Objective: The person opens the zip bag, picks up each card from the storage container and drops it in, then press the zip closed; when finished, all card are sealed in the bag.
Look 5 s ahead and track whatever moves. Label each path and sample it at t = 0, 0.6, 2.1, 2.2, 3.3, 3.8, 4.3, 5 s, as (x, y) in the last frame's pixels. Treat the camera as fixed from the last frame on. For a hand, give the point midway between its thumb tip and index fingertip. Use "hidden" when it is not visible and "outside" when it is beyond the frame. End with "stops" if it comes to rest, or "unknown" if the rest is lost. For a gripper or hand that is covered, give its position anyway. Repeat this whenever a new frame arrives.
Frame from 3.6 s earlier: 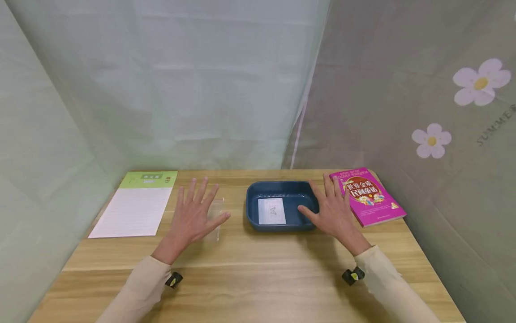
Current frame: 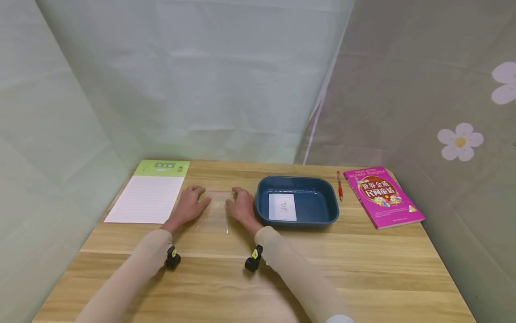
clear plastic zip bag: (216, 211) (217, 214) (229, 210) (232, 210) (282, 224) (288, 232) (289, 237) (286, 237)
left hand: (198, 193) (197, 195) (204, 187) (208, 187) (260, 209) (270, 218) (272, 222) (267, 219)
right hand: (221, 194) (221, 195) (230, 187) (234, 187) (284, 209) (290, 224) (291, 235) (292, 234)

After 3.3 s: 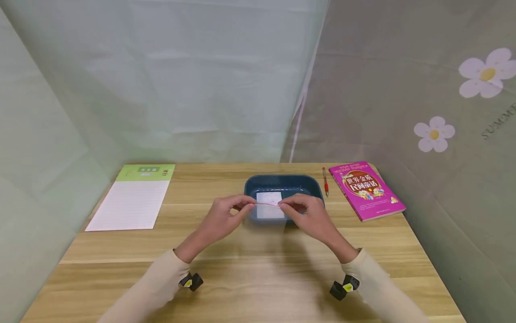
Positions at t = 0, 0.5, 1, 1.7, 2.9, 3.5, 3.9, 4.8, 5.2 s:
clear plastic zip bag: (268, 222) (275, 229) (276, 234) stops
left hand: (247, 208) (257, 217) (259, 220) (254, 218) (267, 226) (266, 229) (268, 227) (266, 231) (264, 231)
right hand: (271, 207) (277, 221) (278, 232) (279, 231) (274, 231) (271, 234) stops

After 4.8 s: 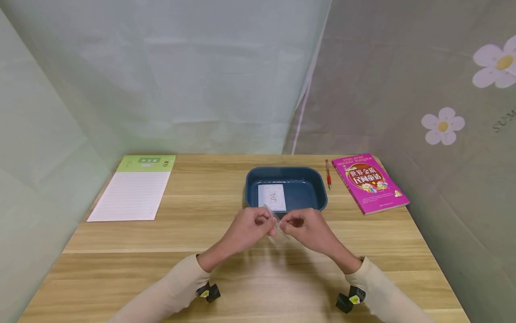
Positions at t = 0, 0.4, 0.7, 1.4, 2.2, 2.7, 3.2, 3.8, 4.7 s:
left hand: (267, 225) (266, 225) (266, 226) (257, 214) (262, 221) (262, 224) (258, 219) (255, 215) (252, 211)
right hand: (271, 227) (270, 228) (271, 227) (272, 226) (280, 214) (277, 212) (279, 210) (284, 195) (274, 188)

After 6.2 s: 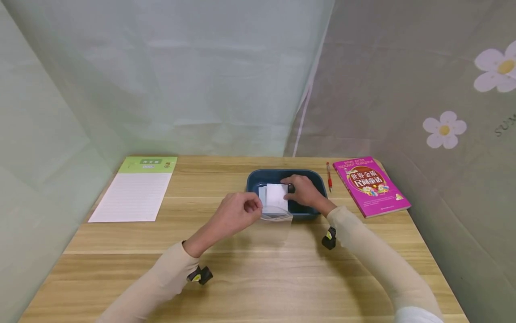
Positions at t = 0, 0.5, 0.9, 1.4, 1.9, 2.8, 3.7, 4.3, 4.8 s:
white card with small drawing: (277, 197) (280, 195) (283, 192) (289, 183) (287, 179) (290, 179) (284, 194) (281, 205) (279, 211)
left hand: (252, 212) (251, 211) (251, 209) (252, 207) (252, 206) (254, 205) (255, 205) (257, 202) (258, 199)
right hand: (274, 190) (278, 185) (283, 181) (290, 172) (294, 169) (299, 173) (293, 184) (284, 194) (281, 201)

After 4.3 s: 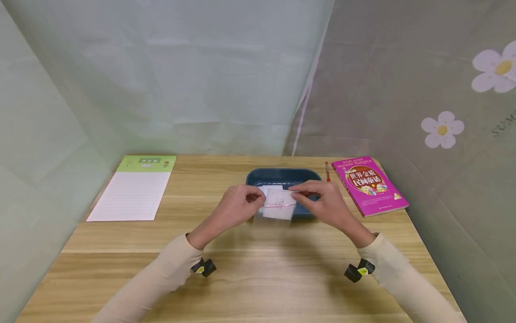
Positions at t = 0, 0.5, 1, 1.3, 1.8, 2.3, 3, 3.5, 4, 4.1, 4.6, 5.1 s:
white card with small drawing: (280, 204) (277, 210) (274, 218) (274, 220) stops
white card with small drawing: (271, 189) (271, 189) (271, 189) (271, 189) (271, 189) (271, 189) (271, 189) (273, 197) (277, 195) (277, 193) (278, 191) (285, 188)
right hand: (283, 194) (280, 200) (281, 200) (282, 196) (282, 184) (276, 187) (269, 192) (269, 194) (274, 187) (274, 186) (279, 180) (286, 169)

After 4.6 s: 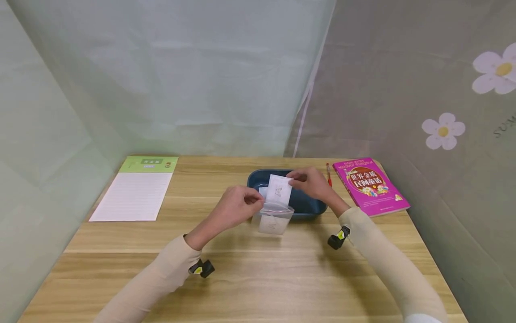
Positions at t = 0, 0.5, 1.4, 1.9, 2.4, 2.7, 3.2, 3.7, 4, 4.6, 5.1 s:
white card with small drawing: (279, 190) (284, 182) (282, 181) (281, 189) (281, 195) (280, 199) (279, 209) (275, 218) (274, 220) stops
right hand: (280, 180) (287, 170) (290, 170) (290, 177) (289, 182) (285, 187) (282, 192) (280, 200) (281, 192) (279, 183) (273, 187)

